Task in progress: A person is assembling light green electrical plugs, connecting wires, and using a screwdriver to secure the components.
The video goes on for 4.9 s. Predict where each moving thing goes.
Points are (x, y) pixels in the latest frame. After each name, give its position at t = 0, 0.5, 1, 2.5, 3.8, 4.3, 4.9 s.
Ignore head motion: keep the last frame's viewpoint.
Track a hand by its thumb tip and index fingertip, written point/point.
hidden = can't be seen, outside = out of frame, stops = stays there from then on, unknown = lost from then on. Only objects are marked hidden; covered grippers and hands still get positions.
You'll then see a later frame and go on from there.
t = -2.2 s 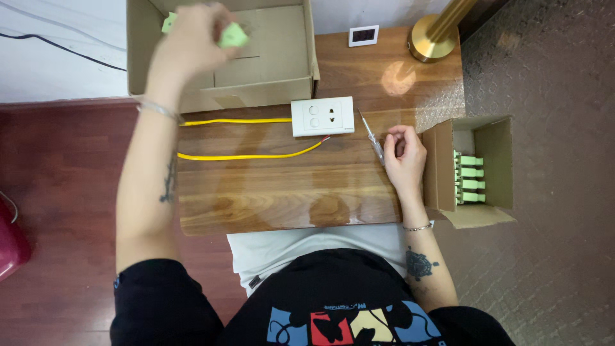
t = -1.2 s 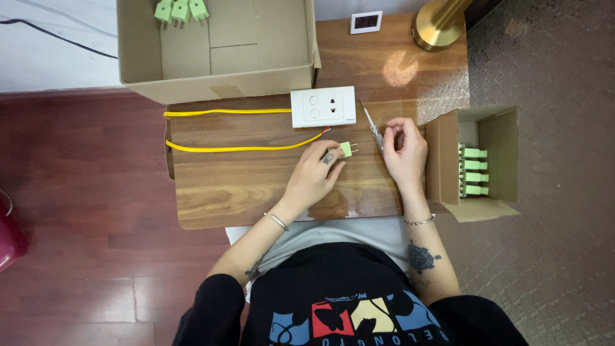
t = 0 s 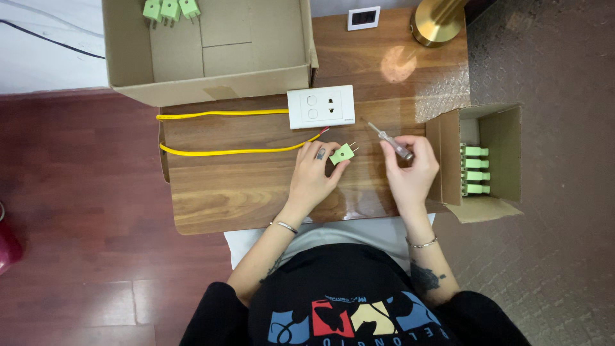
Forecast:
clear-handled screwdriver: (388, 140) (365, 144) (360, 143) (355, 148) (348, 155) (345, 148) (346, 150)
right hand: (383, 142)/(395, 143) (358, 143)/(364, 128) (354, 145)/(361, 124) (344, 153)/(350, 143) (333, 165)/(343, 151) (340, 159)/(336, 135) (342, 153)/(338, 146)

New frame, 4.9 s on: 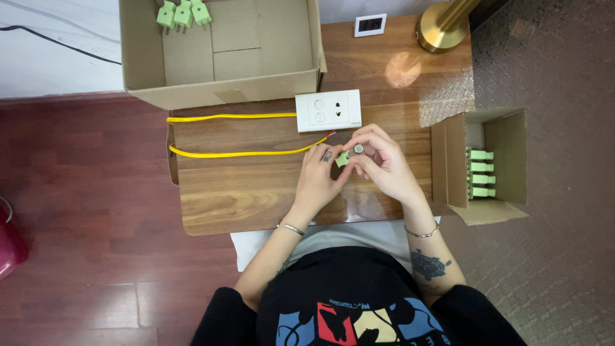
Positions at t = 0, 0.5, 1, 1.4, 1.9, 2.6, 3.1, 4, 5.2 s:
clear-handled screwdriver: (355, 151) (356, 160) (352, 149) (354, 150) (402, 133) (392, 119) stops
left hand: (349, 166)/(344, 152) (346, 171)/(345, 152) (350, 168)/(346, 152) (351, 167)/(346, 152) (351, 166)/(345, 152) (351, 165)/(345, 152) (351, 165)/(345, 152) (349, 168)/(342, 152) (343, 178)/(343, 160)
right hand: (351, 155)/(346, 147) (338, 169)/(352, 153) (349, 155)/(347, 144) (351, 155)/(351, 142) (403, 139)/(412, 138) (396, 143)/(395, 136) (393, 143)/(389, 138) (370, 150)/(366, 141) (351, 175)/(351, 159)

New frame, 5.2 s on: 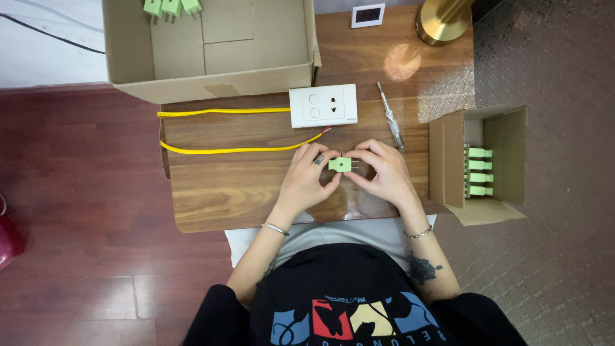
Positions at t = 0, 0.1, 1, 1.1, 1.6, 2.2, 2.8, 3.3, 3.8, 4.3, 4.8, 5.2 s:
brass plug pin: hidden hidden hidden hidden hidden hidden hidden (352, 160) (353, 160) (357, 149) stops
right hand: (346, 173)/(347, 156) (345, 173)/(347, 157) (357, 151)/(361, 133) (363, 148)/(358, 133) (360, 152)/(351, 144) (358, 151)/(351, 145) (361, 147)/(354, 143) (357, 161)/(356, 160) (357, 160)/(356, 160) (365, 152)/(365, 153) (362, 156)/(361, 155) (354, 170)/(356, 165)

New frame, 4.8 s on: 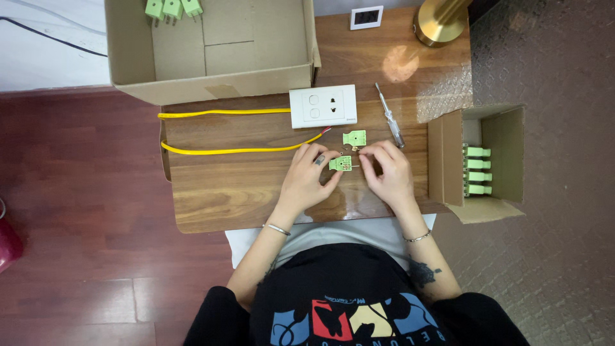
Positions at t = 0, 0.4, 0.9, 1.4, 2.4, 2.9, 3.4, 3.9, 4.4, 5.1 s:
yellow cable: (245, 150) (245, 150) (245, 150) (245, 150) (246, 154) (248, 162) stops
brass plug pin: (353, 166) (353, 166) (356, 155) (355, 153) hidden hidden hidden hidden (356, 154) (351, 168)
left hand: (338, 174)/(338, 158) (339, 174)/(338, 157) (339, 173)/(338, 158) (339, 174)/(338, 157) (313, 147)/(314, 144) (323, 172)/(326, 167) stops
right hand: (361, 156)/(360, 154) (353, 169)/(355, 165) (361, 158)/(361, 158) (361, 158)/(361, 154) (347, 172)/(347, 155) (348, 173)/(348, 156) (348, 172)/(348, 157) (348, 171)/(348, 157) (357, 162)/(358, 155) (357, 167)/(355, 166)

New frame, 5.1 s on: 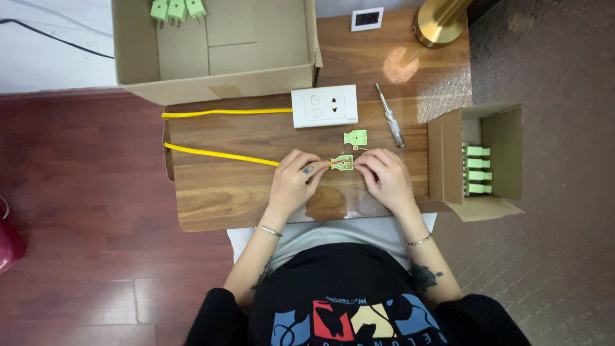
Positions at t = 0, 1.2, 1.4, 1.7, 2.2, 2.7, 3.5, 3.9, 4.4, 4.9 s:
brass plug pin: (358, 148) (358, 148) (358, 148) (353, 157) (351, 157) (350, 158) (355, 156) stops
right hand: (358, 166)/(356, 165) (367, 151)/(367, 149) (367, 152)/(366, 151) (360, 158)/(361, 157) (357, 159)/(356, 156) (352, 162)/(353, 160) (364, 151)/(360, 146) (364, 150)/(368, 144) (369, 147)/(368, 142) (370, 147)/(376, 134)

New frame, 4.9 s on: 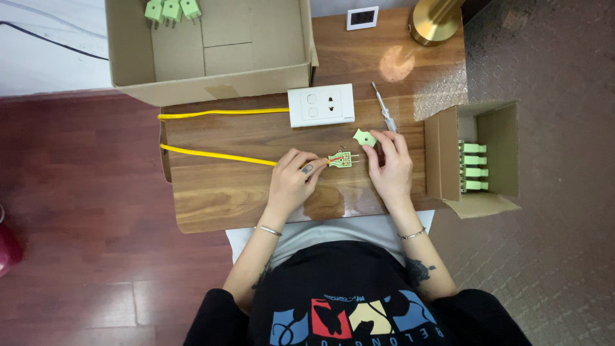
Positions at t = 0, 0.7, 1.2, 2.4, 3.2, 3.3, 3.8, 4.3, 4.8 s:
light green plug cover: (364, 138) (364, 140) (342, 160) hidden hidden hidden hidden hidden hidden
left hand: (322, 163)/(325, 163) (322, 163)/(324, 163) (323, 164)/(325, 163) (338, 172)/(338, 160) (338, 163)/(339, 164) (338, 165)/(336, 166) (338, 172)/(340, 170) (329, 156)/(332, 160) (323, 156)/(321, 157)
right hand: (367, 146)/(372, 133) (362, 148)/(371, 133) (344, 167)/(345, 151) (344, 172)/(343, 164) (348, 169)/(349, 162) (346, 170)/(348, 163) (346, 169)/(345, 158) stops

